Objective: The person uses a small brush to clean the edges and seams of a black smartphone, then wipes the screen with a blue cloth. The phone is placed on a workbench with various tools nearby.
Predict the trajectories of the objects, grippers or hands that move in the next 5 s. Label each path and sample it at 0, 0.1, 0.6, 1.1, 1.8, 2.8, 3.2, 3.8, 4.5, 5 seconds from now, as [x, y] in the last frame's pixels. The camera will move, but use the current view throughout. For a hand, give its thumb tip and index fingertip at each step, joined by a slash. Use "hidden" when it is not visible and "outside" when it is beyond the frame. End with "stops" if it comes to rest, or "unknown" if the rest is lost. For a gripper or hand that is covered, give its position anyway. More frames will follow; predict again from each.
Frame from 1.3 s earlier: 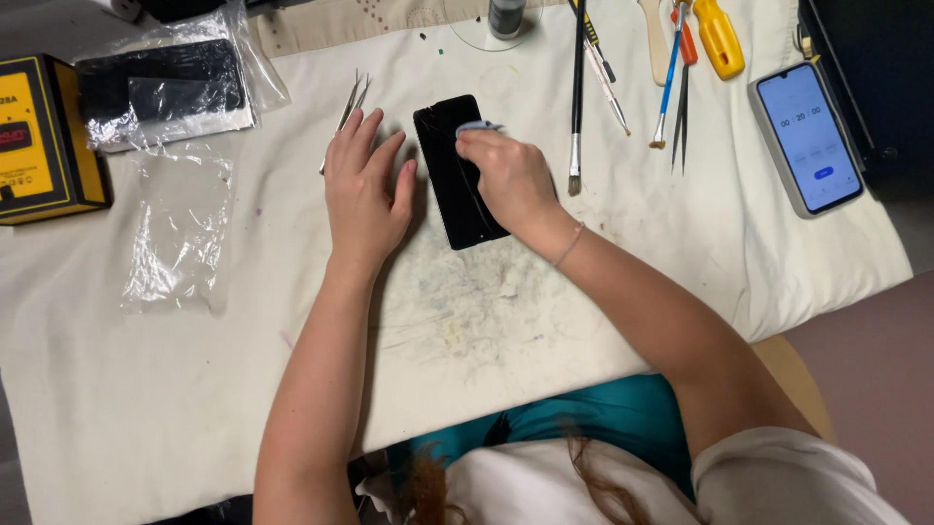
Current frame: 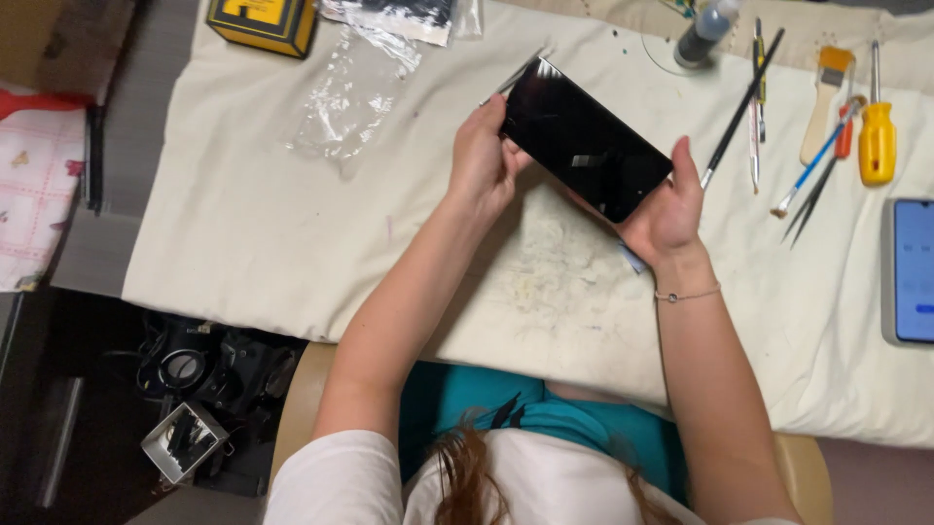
black smartphone: [587, 140] [594, 135] [633, 141] [655, 130] [658, 145] [627, 172] [573, 189] [566, 133] [581, 148] [596, 135]
clear plastic bag: [355, 99] [355, 99] [355, 99] [430, 147] [435, 175] [451, 198] [455, 204] [594, 97] [608, 123] [605, 96]
left hand: [498, 96]/[515, 99] [503, 113]/[516, 111] outside [535, 114]/[542, 97] [532, 135]/[535, 135] [537, 106]/[545, 99] [560, 138]/[567, 118] [546, 46]/[516, 23] [563, 132]/[562, 130] [587, 141]/[598, 77]
right hand: [684, 138]/[602, 125] [707, 140]/[606, 120] [726, 155]/[662, 128] [760, 155]/[698, 119] [766, 150]/[703, 121] [727, 142]/[669, 136] [662, 150]/[610, 154] [658, 94]/[656, 89] [618, 133]/[624, 125] [637, 118]/[646, 103]

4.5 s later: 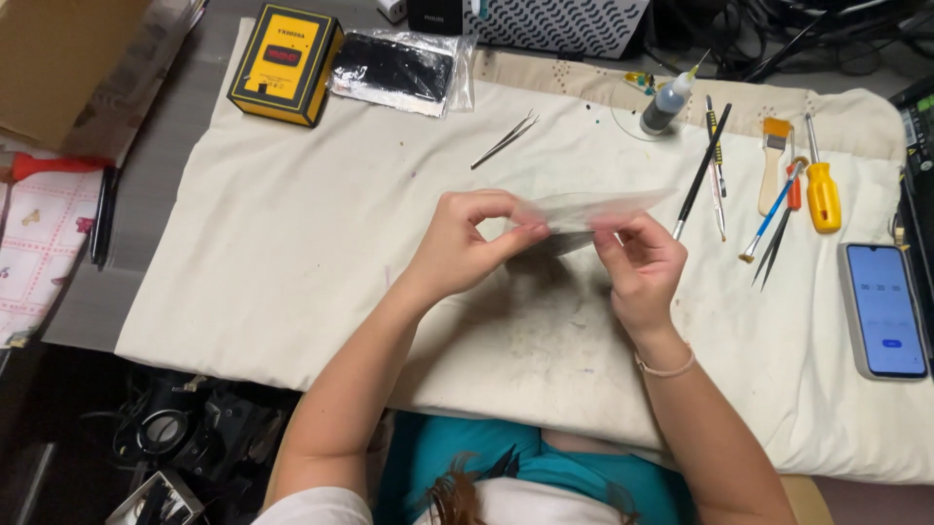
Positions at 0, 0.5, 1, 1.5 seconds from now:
black smartphone: [562, 241] [573, 230] [528, 207] [392, 99]
clear plastic bag: [584, 219] [578, 198] [527, 202] [401, 99]
left hand: [546, 232]/[545, 230] [567, 238]/[573, 189] [500, 186]/[506, 158] [352, 98]/[336, 103]
right hand: [593, 228]/[597, 220] [609, 216]/[615, 202] [595, 216]/[604, 174] [562, 232]/[559, 223]

